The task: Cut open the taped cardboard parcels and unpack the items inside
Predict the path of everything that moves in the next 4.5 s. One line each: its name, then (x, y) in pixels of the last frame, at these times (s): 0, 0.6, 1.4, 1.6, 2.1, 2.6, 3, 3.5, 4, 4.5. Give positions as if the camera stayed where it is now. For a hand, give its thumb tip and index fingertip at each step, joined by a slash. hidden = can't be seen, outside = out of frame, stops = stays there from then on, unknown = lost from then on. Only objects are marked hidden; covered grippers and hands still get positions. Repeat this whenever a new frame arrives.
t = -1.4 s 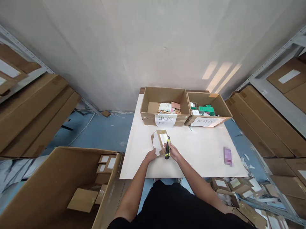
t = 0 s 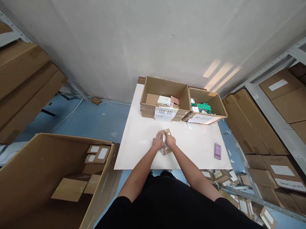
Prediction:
small cardboard parcel with white label: (165, 142) (168, 141) (168, 136) (168, 135) (169, 140) (169, 139) (168, 138) (169, 140) (165, 139) (166, 139)
yellow and black utility knife: (173, 151) (173, 153) (186, 156) (186, 156) (186, 147) (188, 154) (179, 145) (181, 147) (180, 135) (180, 139)
left hand: (165, 147)/(164, 133) (165, 147)/(164, 133) (168, 136)/(168, 129) (169, 139)/(168, 132) (171, 143)/(168, 135) (170, 140)/(168, 134) (164, 139)/(161, 134) (167, 140)/(171, 134) (163, 144)/(162, 140) (167, 142)/(165, 135)
right hand: (165, 139)/(165, 132) (174, 160)/(171, 152) (186, 149)/(186, 154) (185, 149)/(185, 154) (182, 141)/(182, 148) (185, 147)/(184, 153) (174, 141)/(177, 144) (175, 143)/(179, 146) (175, 135)/(179, 135) (179, 137)/(180, 143)

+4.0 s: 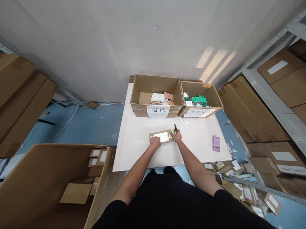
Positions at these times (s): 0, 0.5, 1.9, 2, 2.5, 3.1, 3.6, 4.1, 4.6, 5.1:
small cardboard parcel with white label: (161, 137) (162, 138) (163, 140) (163, 141) (164, 141) (168, 145) (171, 145) (167, 141) (169, 137) (169, 136)
yellow and black utility knife: (175, 132) (176, 137) (189, 139) (192, 141) stops
translucent white wrapping bag: hidden hidden hidden hidden hidden (168, 145) (171, 143) (168, 138) stops
left hand: (160, 142)/(159, 139) (163, 141)/(161, 133) (163, 141)/(158, 136) (163, 141)/(158, 136) (163, 141)/(158, 136) (163, 145)/(162, 143) (166, 147)/(167, 145) (165, 152)/(166, 147) stops
right hand: (171, 132)/(175, 132) (175, 134)/(176, 140) (189, 145)/(193, 141) (186, 146)/(189, 141) (170, 151)/(168, 142) (172, 146)/(175, 139) (179, 145)/(181, 139) (173, 138)/(175, 133) (170, 140)/(166, 136) (171, 129)/(166, 125)

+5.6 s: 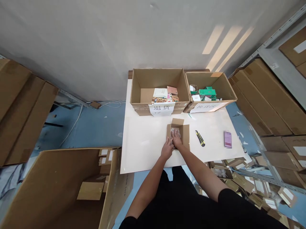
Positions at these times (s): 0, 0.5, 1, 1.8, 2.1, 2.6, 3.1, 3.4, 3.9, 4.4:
small cardboard parcel with white label: (178, 135) (176, 135) (153, 134) (146, 139) stops
translucent white wrapping bag: (175, 135) (174, 141) (177, 140) (179, 137) (180, 137) (182, 142) stops
flat pink packet: hidden hidden (174, 135) (171, 138) (171, 137) (170, 139) (172, 138) (177, 130) (187, 115) (188, 105)
left hand: (172, 150)/(174, 150) (171, 149)/(173, 149) (149, 149)/(150, 148) (171, 151)/(176, 145) (173, 146)/(173, 140) (165, 147)/(165, 144) unknown
right hand: (172, 140)/(172, 131) (173, 137)/(172, 135) (177, 133)/(173, 127) (189, 145)/(196, 139) (180, 151)/(181, 141) (177, 152)/(173, 143) (178, 148)/(176, 140) (188, 136)/(186, 129) (218, 131)/(211, 121) (217, 133)/(212, 123)

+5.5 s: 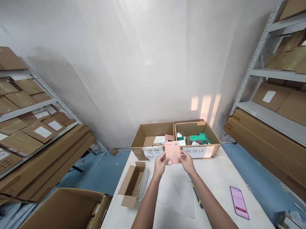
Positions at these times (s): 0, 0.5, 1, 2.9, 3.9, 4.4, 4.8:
small cardboard parcel with white label: (133, 184) (133, 184) (133, 184) (147, 185) outside hidden hidden
translucent white wrapping bag: (175, 197) (175, 197) (175, 197) (149, 187) outside hidden hidden
flat pink packet: (173, 153) (168, 134) (170, 138) stops
left hand: (170, 157)/(168, 149) (163, 137)/(158, 133) (167, 208)/(167, 196) unknown
right hand: (177, 156)/(177, 150) (172, 135)/(173, 132) (186, 210)/(182, 202) (151, 207)/(150, 197) outside unknown

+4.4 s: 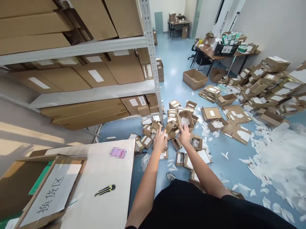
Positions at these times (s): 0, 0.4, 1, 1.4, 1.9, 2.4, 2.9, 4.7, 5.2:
left hand: (166, 137)/(166, 130) (150, 152)/(149, 145) outside outside unknown
right hand: (178, 134)/(178, 125) (160, 141)/(157, 136) (114, 209)/(102, 208) outside unknown

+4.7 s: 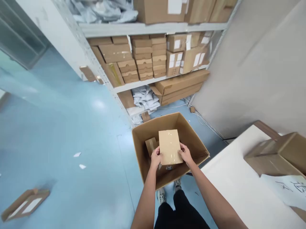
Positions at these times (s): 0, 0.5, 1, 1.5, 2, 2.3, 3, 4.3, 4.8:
yellow and black utility knife: outside outside outside outside outside outside outside (287, 200) (282, 196)
larger taped cardboard parcel: (170, 147) (214, 154) outside (285, 219) (282, 216) (284, 215) outside outside (287, 226)
left hand: (162, 154)/(161, 147) (201, 154)/(197, 143) (283, 218)/(274, 201) (250, 213)/(255, 202) (243, 204)/(248, 198) (273, 210)/(274, 190) (286, 228)/(290, 201) outside/(283, 200) outside/(284, 202)
right hand: (179, 151)/(178, 142) (225, 159)/(226, 148) outside outside outside outside outside outside (298, 212)/(299, 203)

